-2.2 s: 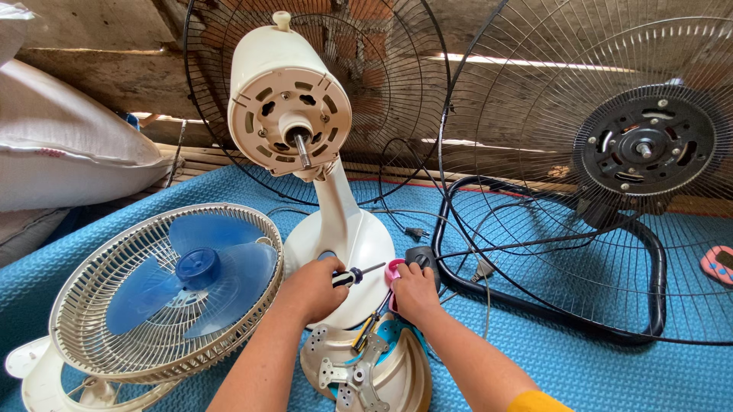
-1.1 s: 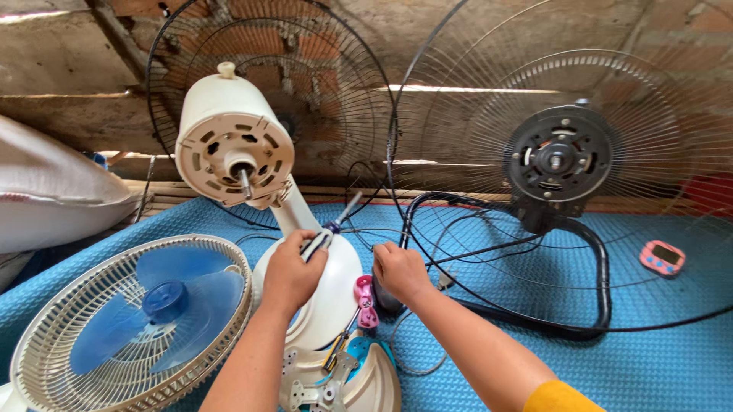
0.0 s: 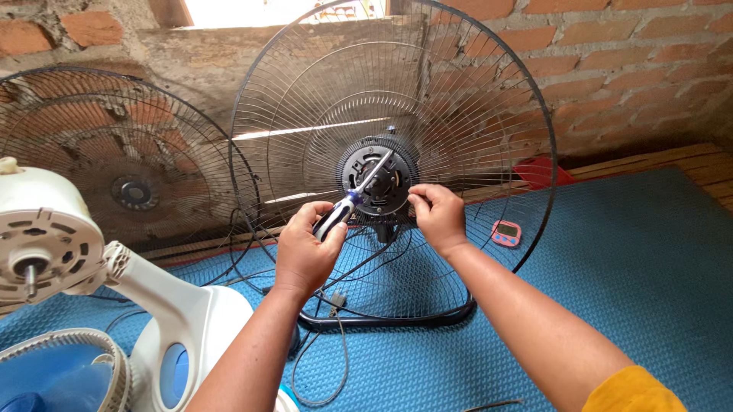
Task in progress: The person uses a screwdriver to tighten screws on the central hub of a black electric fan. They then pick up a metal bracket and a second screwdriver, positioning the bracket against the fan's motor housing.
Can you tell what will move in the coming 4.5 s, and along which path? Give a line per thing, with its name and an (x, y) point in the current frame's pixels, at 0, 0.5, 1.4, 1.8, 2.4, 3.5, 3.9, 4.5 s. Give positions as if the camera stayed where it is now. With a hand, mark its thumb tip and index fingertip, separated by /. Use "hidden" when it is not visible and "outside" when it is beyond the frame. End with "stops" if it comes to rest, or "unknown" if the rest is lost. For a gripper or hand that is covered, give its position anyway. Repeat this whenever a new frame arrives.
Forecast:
screwdriver with black, white and blue handle: (352, 199) (358, 203) (365, 204) (365, 211) (365, 212) (368, 212) stops
small metal screw: (409, 193) (416, 176) (406, 178) stops
left hand: (343, 224)/(331, 207) (348, 227)/(337, 210) (353, 230)/(342, 213) (353, 236)/(345, 222) (356, 235)/(345, 219) (359, 235)/(348, 220) stops
right hand: (412, 196)/(413, 190) (422, 178)/(421, 173) (408, 181)/(410, 177) (408, 186)/(408, 179) (422, 177)/(418, 173) (413, 180)/(413, 177) stops

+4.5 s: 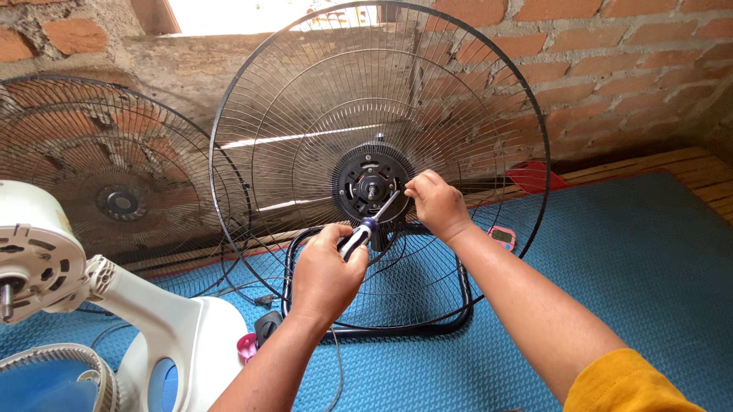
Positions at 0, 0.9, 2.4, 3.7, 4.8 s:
screwdriver with black, white and blue handle: (368, 225) (364, 223) (387, 212) (395, 207) (403, 208)
left hand: (360, 248)/(348, 233) (357, 246)/(346, 232) (384, 238)/(365, 215) (389, 225)/(371, 206) (419, 229)/(375, 194)

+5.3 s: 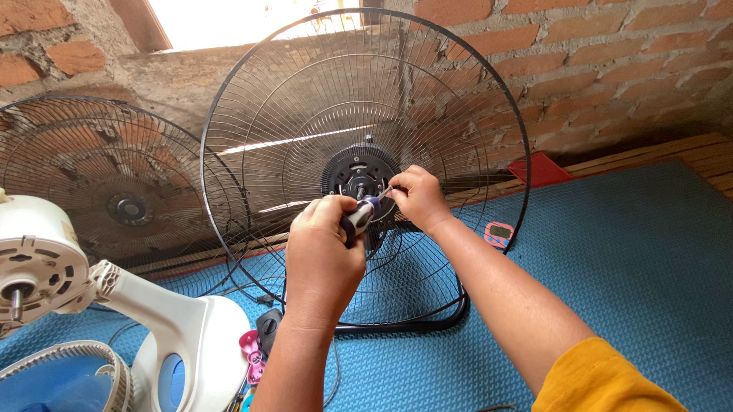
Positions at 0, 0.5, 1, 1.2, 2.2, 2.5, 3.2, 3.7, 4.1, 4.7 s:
screwdriver with black, white and blue handle: (366, 207) (366, 209) (368, 210) (369, 211) (360, 206) (372, 205) (377, 207) (390, 204) (379, 208) (366, 213)
left hand: (361, 228)/(350, 205) (368, 227)/(337, 188) (374, 220)/(350, 210) (367, 234)/(345, 209) (353, 224)/(338, 207) (364, 231)/(350, 201) (372, 231)/(366, 200) (403, 234)/(391, 208) (393, 238)/(412, 210) (376, 208)/(350, 218)
right hand: (393, 191)/(392, 183) (393, 192)/(391, 183) (393, 191)/(392, 185) (394, 191)/(393, 183) (392, 194)/(398, 178) (392, 191)/(388, 180) (396, 188)/(393, 181) (396, 189)/(393, 182) (392, 213)/(381, 193) (373, 208)/(369, 197)

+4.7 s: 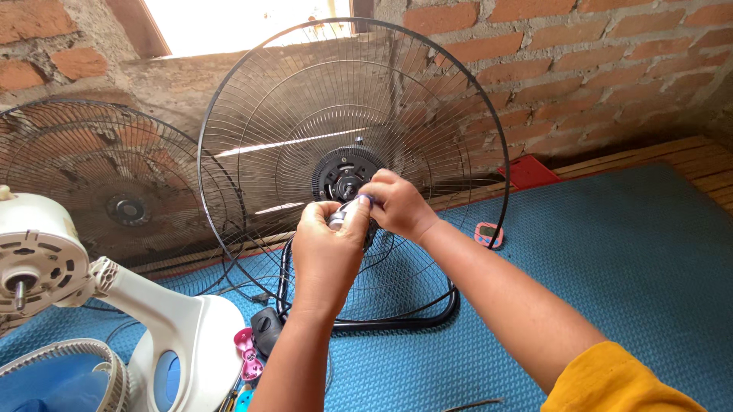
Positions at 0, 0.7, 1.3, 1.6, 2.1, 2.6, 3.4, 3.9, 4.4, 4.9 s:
screwdriver with black, white and blue handle: (356, 206) (373, 202) (374, 203) (366, 203) (366, 201) (368, 204) (371, 201) (368, 202) (374, 196) (365, 208)
left hand: (365, 201)/(342, 211) (382, 218)/(356, 202) (371, 231)/(361, 202) (383, 228)/(351, 210) (369, 219)/(355, 204) (375, 219)/(337, 210) (381, 218)/(353, 196) (388, 206)/(353, 214) (366, 224)/(367, 212) (398, 216)/(332, 191)
right hand: (365, 204)/(361, 194) (389, 191)/(381, 183) (390, 194)/(383, 185) (389, 195)/(382, 183) (388, 193)/(383, 184) (389, 195)/(383, 186) (389, 194)/(383, 183) (388, 203)/(381, 179) (389, 195)/(382, 178) (378, 205)/(367, 194)

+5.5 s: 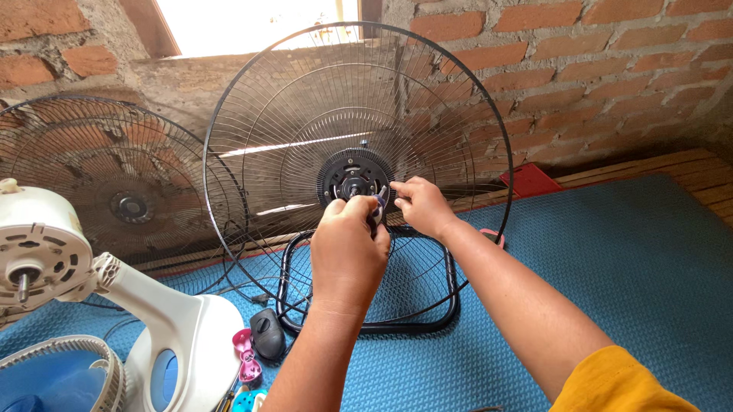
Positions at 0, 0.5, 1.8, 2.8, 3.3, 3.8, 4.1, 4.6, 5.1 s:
left hand: (381, 225)/(372, 203) (375, 219)/(348, 210) (366, 224)/(343, 216) (391, 216)/(359, 223) (373, 226)/(385, 209) (382, 231)/(365, 199) (387, 229)/(386, 198) (387, 225)/(378, 186) (371, 229)/(379, 192)
right hand: (397, 201)/(392, 184) (395, 205)/(387, 188) (422, 203)/(447, 167) (437, 208)/(446, 172) (435, 208)/(445, 173) (437, 207)/(447, 173) (435, 206)/(445, 175) (431, 204)/(442, 172) (382, 212)/(376, 208)

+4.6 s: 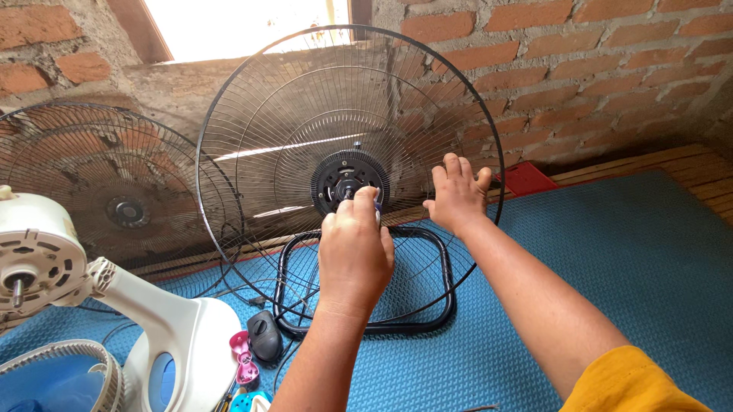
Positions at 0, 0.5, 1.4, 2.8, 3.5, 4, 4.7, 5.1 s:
left hand: (380, 226)/(370, 188) (364, 230)/(371, 193) (360, 230)/(361, 205) (378, 224)/(349, 207) (372, 217)/(342, 213) (380, 238)/(368, 215) (376, 216)/(363, 213) (367, 221)/(347, 200)
right hand: (427, 204)/(437, 171) (377, 212)/(371, 209) (406, 204)/(406, 192) (422, 210)/(424, 186) stops

